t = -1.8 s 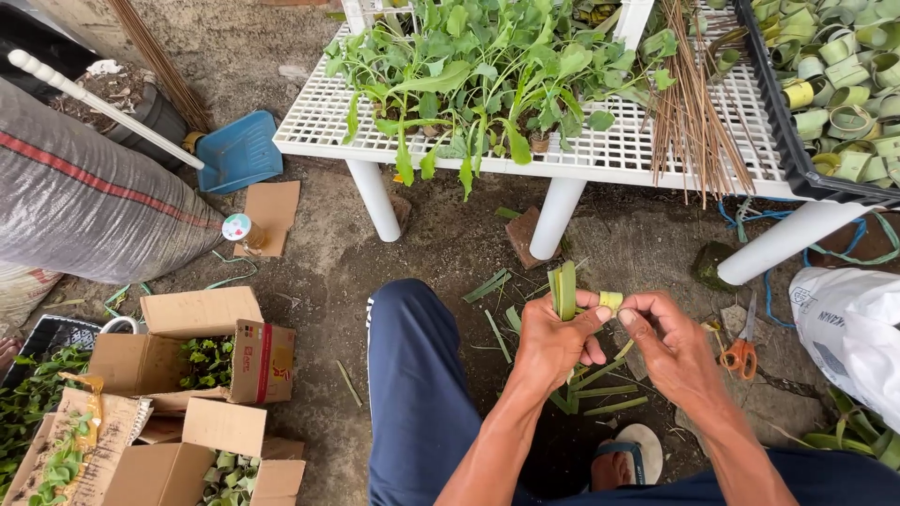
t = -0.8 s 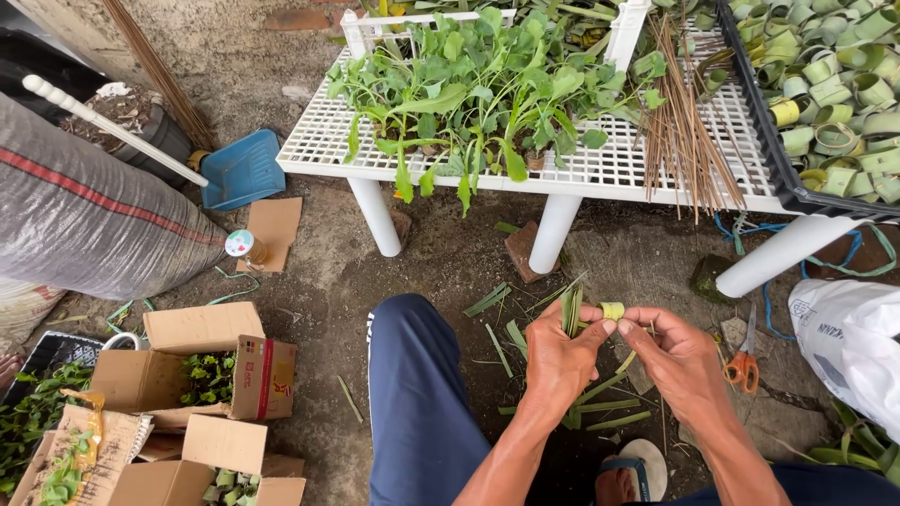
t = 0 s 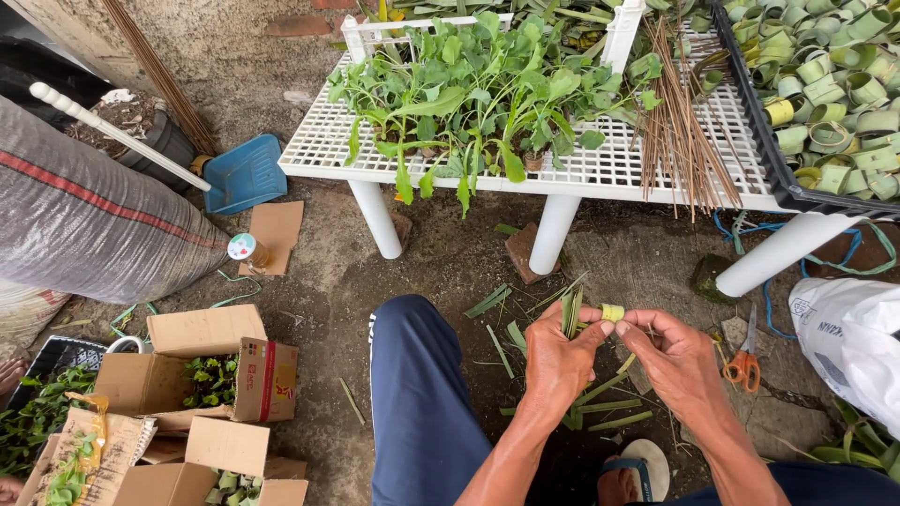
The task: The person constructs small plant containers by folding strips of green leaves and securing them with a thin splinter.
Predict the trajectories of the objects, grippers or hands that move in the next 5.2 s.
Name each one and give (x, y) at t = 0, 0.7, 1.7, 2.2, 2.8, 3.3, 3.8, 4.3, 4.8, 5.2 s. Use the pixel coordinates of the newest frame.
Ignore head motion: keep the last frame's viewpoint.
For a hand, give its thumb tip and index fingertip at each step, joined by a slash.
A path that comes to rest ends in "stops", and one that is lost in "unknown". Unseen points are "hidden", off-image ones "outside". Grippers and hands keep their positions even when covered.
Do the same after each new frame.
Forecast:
bunch of green leaf strips: (571, 313) (569, 314) (557, 317) (571, 298) (590, 330) (566, 316) (575, 313) (561, 305) (570, 318) (569, 319)
yellow-green leaf ring: (612, 313) (611, 312) outside hidden hidden hidden hidden hidden hidden hidden
green leaf strip: hidden hidden hidden (594, 278) (627, 320) (645, 299) (637, 336) (620, 303) (610, 307) (615, 320)
thin wooden splinter: (671, 422) (668, 421) (725, 261) (759, 165) hidden hidden hidden hidden hidden hidden
left hand: (612, 321)/(606, 324) (608, 321)/(602, 324) (565, 318)/(574, 285) (600, 295)/(597, 300) (623, 319)/(625, 310) (582, 309)/(596, 304) (622, 327)/(624, 317) (600, 310)/(613, 310) (594, 317)/(604, 290) (596, 319)/(618, 300)
right hand: (623, 329)/(617, 326) (620, 331)/(613, 326) outside (731, 205)/(719, 187) (653, 284)/(645, 263) (694, 271)/(672, 253) (664, 293)/(643, 274) (644, 307)/(635, 283) (624, 319)/(623, 293) (631, 324)/(625, 315)

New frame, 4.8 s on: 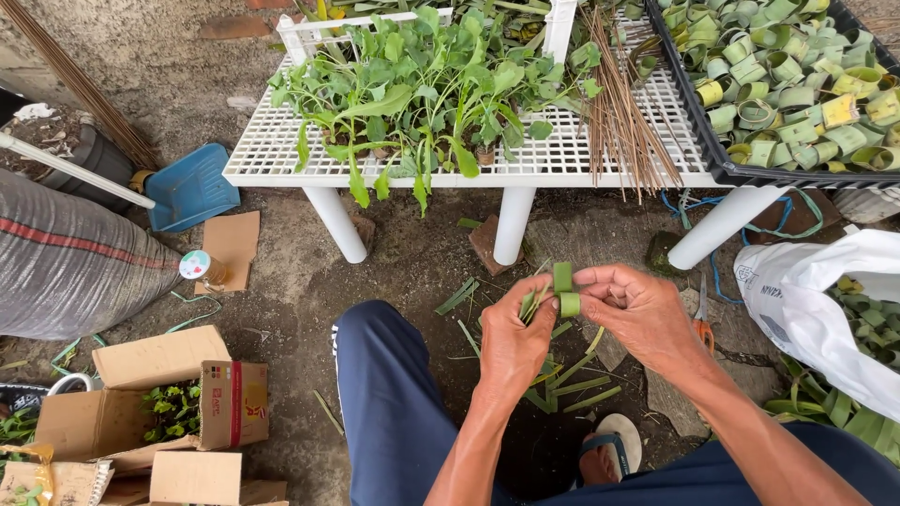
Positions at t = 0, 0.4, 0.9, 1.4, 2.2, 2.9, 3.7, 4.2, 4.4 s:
bunch of green leaf strips: (529, 306) (527, 308) (530, 302) (515, 300) (510, 302) (500, 299) (510, 306) (516, 305) (520, 305)
green leaf strip: (565, 292) (571, 304) (576, 301) (567, 305) (558, 296) (549, 293) (565, 309) (572, 313) (576, 310)
left hand: (551, 303)/(558, 276) (552, 305)/(571, 285) (577, 308)/(569, 299) (569, 314)/(559, 305) (559, 301)/(553, 294) (546, 293)/(550, 286) (566, 314)/(560, 304) (571, 311)/(563, 299) (572, 307)/(567, 298)
right hand: (579, 302)/(577, 277) (586, 306)/(580, 299) (591, 305)/(589, 299) (586, 306)/(578, 299) (580, 314)/(567, 287) (618, 284)/(592, 266) (588, 307)/(570, 283) (587, 314)/(570, 295) (592, 312)/(576, 295)

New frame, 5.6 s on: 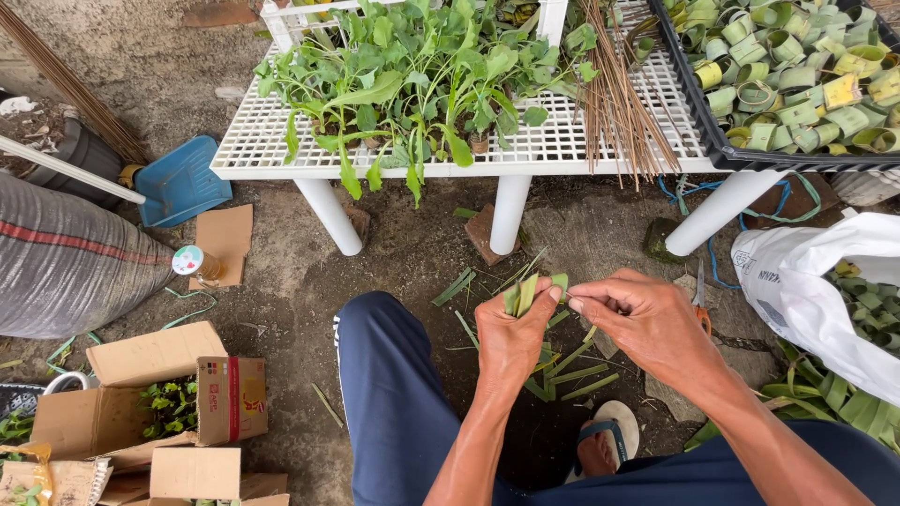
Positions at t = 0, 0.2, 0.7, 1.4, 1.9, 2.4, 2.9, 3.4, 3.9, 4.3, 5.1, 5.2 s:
bunch of green leaf strips: (522, 297) (534, 305) (522, 297) (516, 316) (522, 314) (542, 305) (566, 301) (563, 295) (534, 297) (552, 306) (577, 334) (569, 324)
green leaf strip: (560, 284) (567, 283) (565, 285) (565, 303) (572, 297) (582, 290) (606, 275) (674, 249) outside hidden hidden hidden
pale yellow leaf strip: hidden hidden hidden hidden hidden hidden hidden hidden hidden (559, 290) (616, 340) (608, 321)
left hand: (565, 290)/(560, 275) (569, 293)/(571, 279) (558, 299)/(563, 287) (566, 306)/(566, 304) (571, 310)/(573, 299) (584, 302)/(587, 298) (610, 286)/(602, 285) (599, 275)/(600, 266) (554, 297)/(558, 273) (570, 295)/(581, 282) (622, 341)/(621, 351) (615, 329)/(610, 337)
right hand: (583, 307)/(569, 289) (586, 306)/(572, 289) (585, 302)/(576, 291) (593, 307)/(569, 306) (598, 308)/(580, 303) (611, 302)/(594, 289) (631, 290)/(622, 288) (681, 254)/(673, 259) outside (813, 155)/(812, 136) (657, 308)/(649, 280) (655, 308)/(656, 276)

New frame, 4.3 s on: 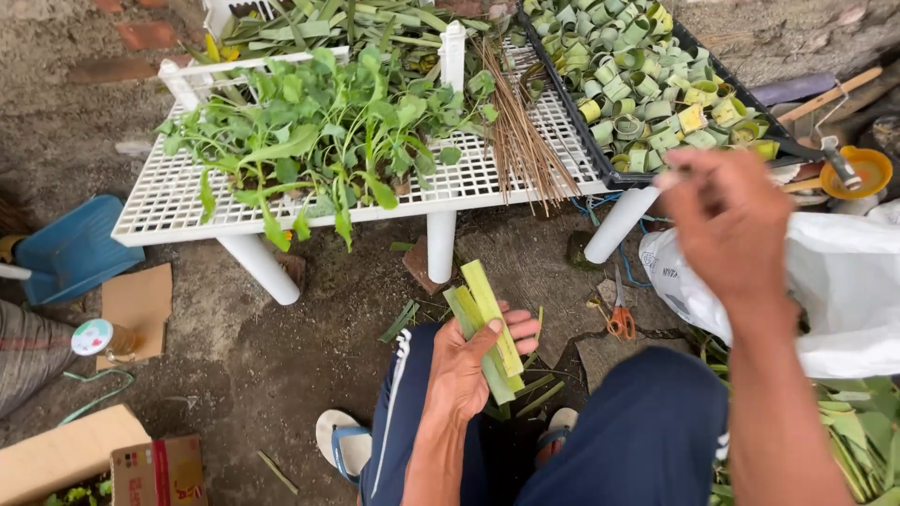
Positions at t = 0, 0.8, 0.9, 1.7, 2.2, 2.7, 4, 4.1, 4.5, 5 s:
bunch of green leaf strips: (487, 332) (511, 356) (503, 348) (430, 325) (485, 340) (484, 334) (484, 335) (476, 335) (456, 330) (466, 336)
pale yellow leaf strip: (491, 316) (546, 356) (538, 339) (452, 313) (520, 333) (530, 334) (520, 341) (516, 340) (497, 328) (500, 323)
left hand: (501, 320)/(509, 305) (552, 356)/(553, 365) (544, 345)/(542, 354) (461, 318)/(464, 319) (520, 342)/(521, 341) (508, 328)/(518, 319) (523, 351)/(514, 344) (520, 346)/(512, 343) (498, 330)/(490, 325) (504, 331)/(496, 320)
right hand: (673, 177)/(669, 162) (577, 320)/(566, 296) (577, 321)/(573, 291) (638, 294)/(641, 313) (538, 322)/(540, 285) (539, 332)/(528, 318) (530, 335)/(524, 328) (529, 337)/(521, 327) (529, 337)/(515, 316) (522, 344)/(512, 322)

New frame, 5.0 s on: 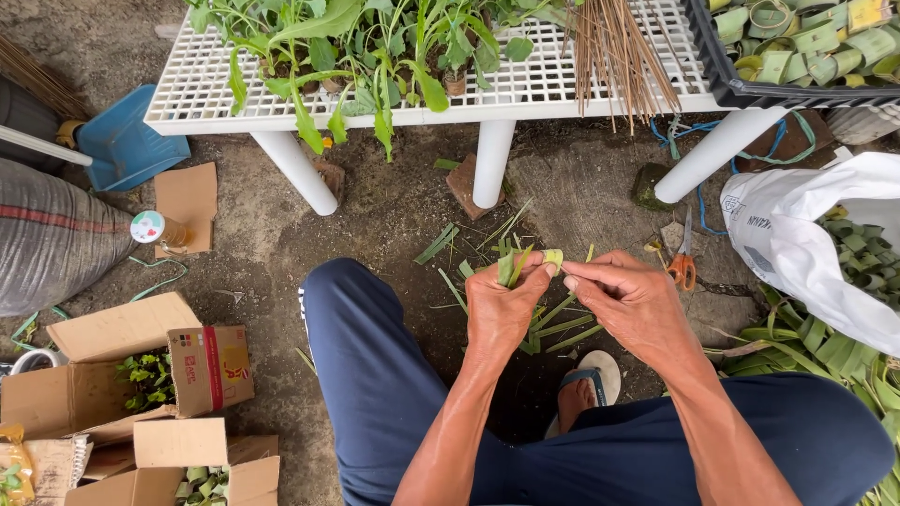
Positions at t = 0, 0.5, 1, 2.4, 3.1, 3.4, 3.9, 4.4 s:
bunch of green leaf strips: (512, 268) (548, 274) (512, 269) (528, 284) (511, 259) (498, 259) (462, 277) (447, 261)
pale yellow leaf strip: (553, 260) (560, 252) (562, 264) (561, 261) (557, 241) (553, 243) outside outside
left hand: (555, 269)/(549, 255) (553, 268)/(558, 250) (560, 275)/(564, 261) (553, 270)/(561, 258) (553, 255)/(551, 254) (550, 258)/(539, 249) (470, 272)/(479, 262) (453, 255)/(473, 254)
right hand: (576, 286)/(568, 260) (573, 275)/(564, 258) (585, 280)/(571, 269) (576, 269)/(568, 261) (643, 217)/(630, 224) (575, 255)/(559, 248) outside outside

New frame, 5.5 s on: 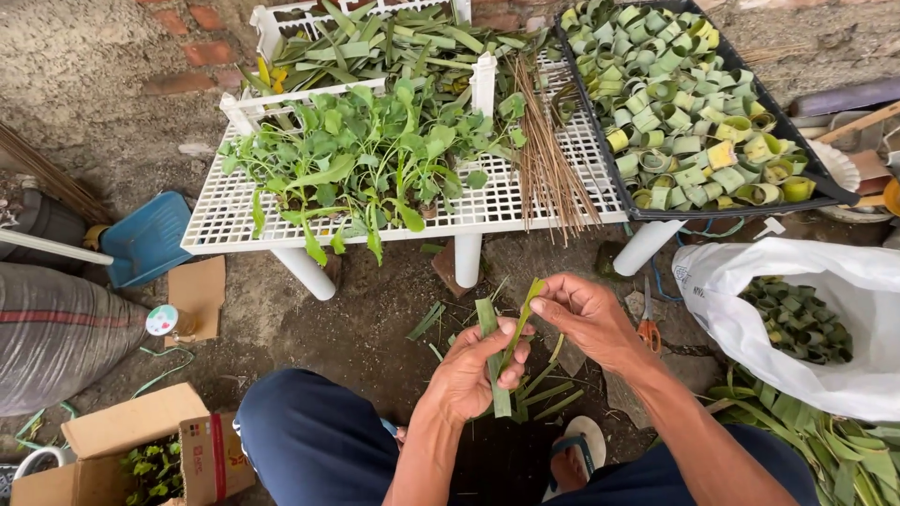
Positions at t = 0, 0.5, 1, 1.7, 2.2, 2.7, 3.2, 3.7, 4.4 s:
bunch of green leaf strips: (494, 357) (475, 349) (476, 334) (473, 335) (464, 326) (443, 327) (445, 329) (465, 332) (474, 323)
light green leaf strip: (522, 320) (505, 325) (522, 316) (505, 323) (507, 327) (493, 328) (485, 317) (492, 313) (502, 308)
left hand: (513, 325)/(529, 333) (510, 324)/(508, 331) (515, 332)/(520, 333) (490, 331)/(500, 315) (503, 326)/(493, 317) (493, 326)/(486, 329) (485, 319)/(484, 312) (491, 317)/(498, 315) (501, 317)/(508, 314)
right hand: (534, 305)/(533, 308) (529, 307)/(517, 277) (534, 299)/(522, 285) (506, 324)/(502, 307) (521, 324)/(506, 314) (515, 320)/(496, 311) (506, 331)/(497, 313) (513, 333)/(499, 309) (523, 327)/(515, 314)

